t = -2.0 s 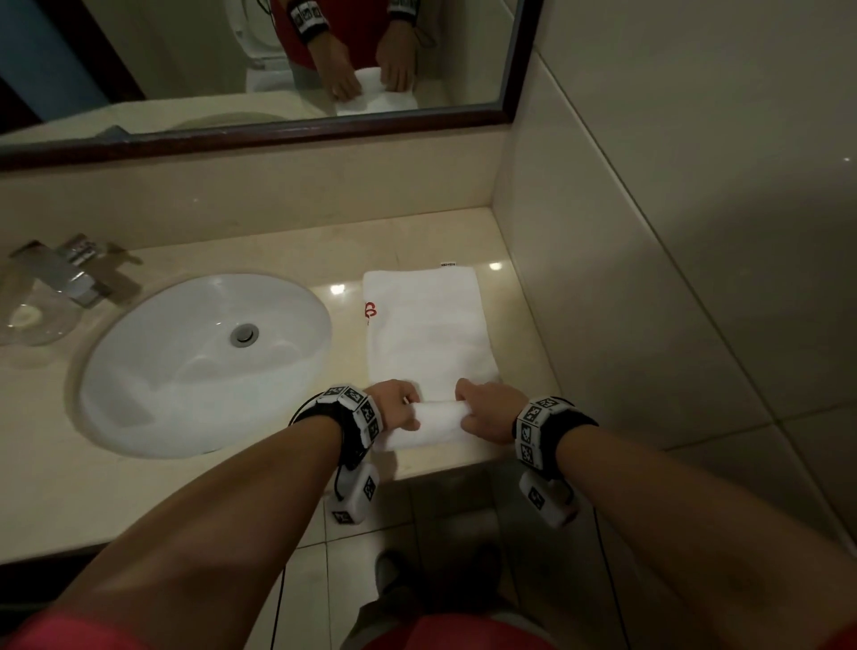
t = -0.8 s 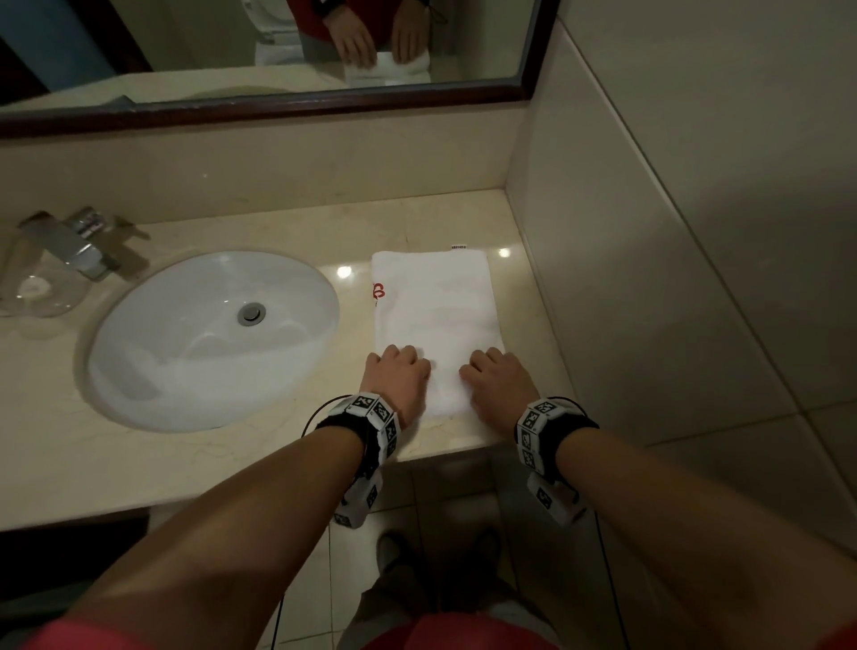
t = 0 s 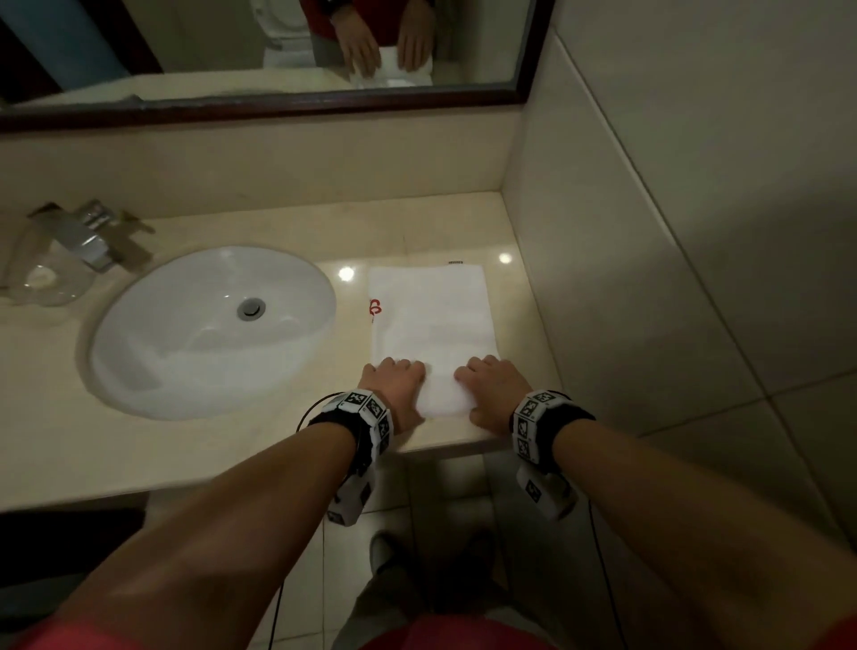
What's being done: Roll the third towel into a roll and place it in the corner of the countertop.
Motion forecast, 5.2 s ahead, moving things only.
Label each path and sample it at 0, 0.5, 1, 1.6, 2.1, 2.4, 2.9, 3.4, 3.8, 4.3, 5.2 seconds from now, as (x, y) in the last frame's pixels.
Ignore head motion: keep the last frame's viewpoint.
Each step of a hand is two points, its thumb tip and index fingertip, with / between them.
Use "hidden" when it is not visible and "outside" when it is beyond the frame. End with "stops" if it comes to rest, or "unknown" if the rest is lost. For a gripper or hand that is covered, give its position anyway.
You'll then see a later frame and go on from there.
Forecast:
white towel with red logo: (433, 339) (430, 357) (428, 353) (430, 347) (430, 347) (429, 347) (435, 370) (428, 383) (428, 382) (434, 369) (426, 354)
left hand: (427, 413)/(419, 377) (409, 409)/(418, 393) (404, 384)/(410, 369) (405, 368)/(416, 363) (414, 403)/(415, 360) (407, 399)/(415, 360) (405, 413)/(415, 375) (400, 403)/(409, 385) (396, 384)/(405, 362) (414, 409)/(418, 352) (407, 361)/(419, 334)
right hand: (472, 407)/(460, 378) (467, 401)/(457, 376) (464, 377)/(459, 362) (465, 361)/(456, 356) (468, 393)/(452, 354) (466, 382)/(452, 354) (464, 411)/(453, 374) (457, 389)/(454, 371) (458, 375)/(452, 351) (453, 348)/(446, 342) (449, 376)/(431, 338)

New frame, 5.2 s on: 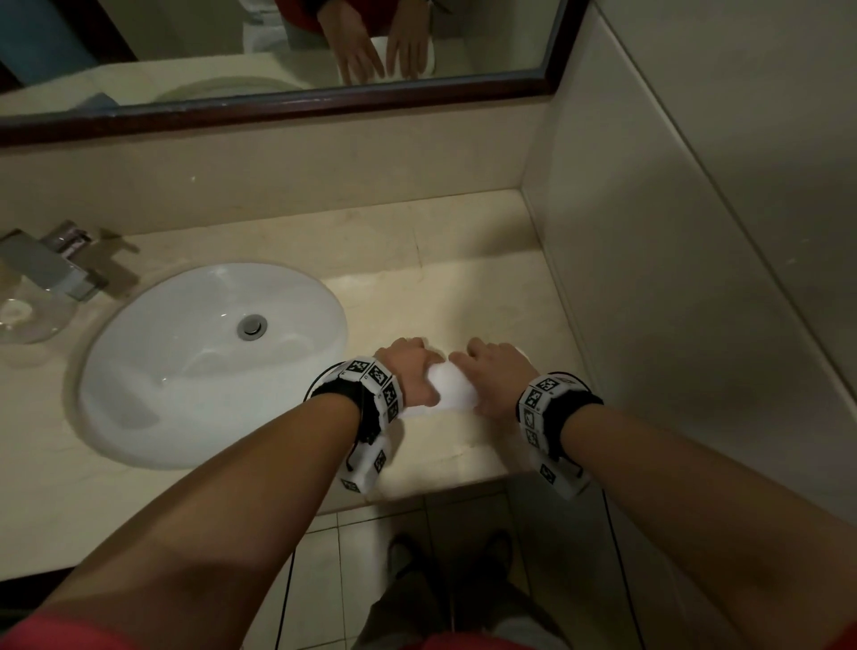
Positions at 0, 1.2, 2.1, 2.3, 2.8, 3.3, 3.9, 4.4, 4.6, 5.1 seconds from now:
white towel with red logo: (453, 383) (245, 380) outside outside outside outside outside outside outside outside
left hand: (434, 395)/(444, 360) (230, 388)/(188, 338) outside outside outside outside outside outside outside outside
right hand: (480, 407)/(456, 364) (247, 412)/(251, 383) outside outside outside outside outside outside outside outside

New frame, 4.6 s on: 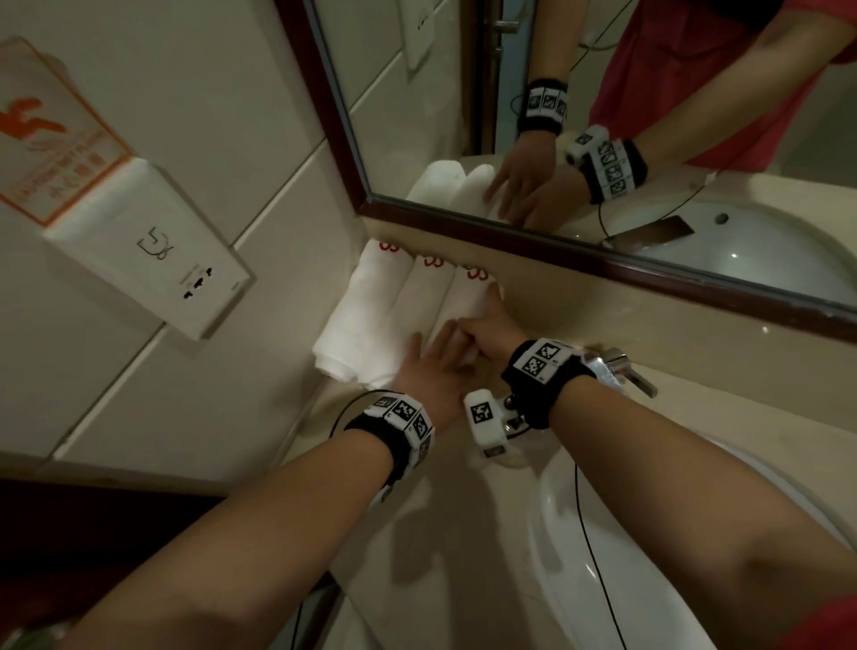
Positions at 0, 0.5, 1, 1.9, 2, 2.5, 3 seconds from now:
white towel with red logo: (458, 322) (434, 314) (446, 334) (442, 337) stops
left hand: (477, 396)/(479, 353) (438, 377)/(445, 345) (428, 338)/(425, 316) (399, 303)/(382, 272) (401, 296)/(386, 262) (395, 304)/(386, 274) (388, 327)/(373, 293)
right hand: (457, 320)/(488, 282) (440, 315)/(466, 274) (449, 325)/(452, 288) (403, 329)/(403, 291) (408, 320)/(409, 282) (402, 327)/(400, 291) (395, 349)/(395, 308)

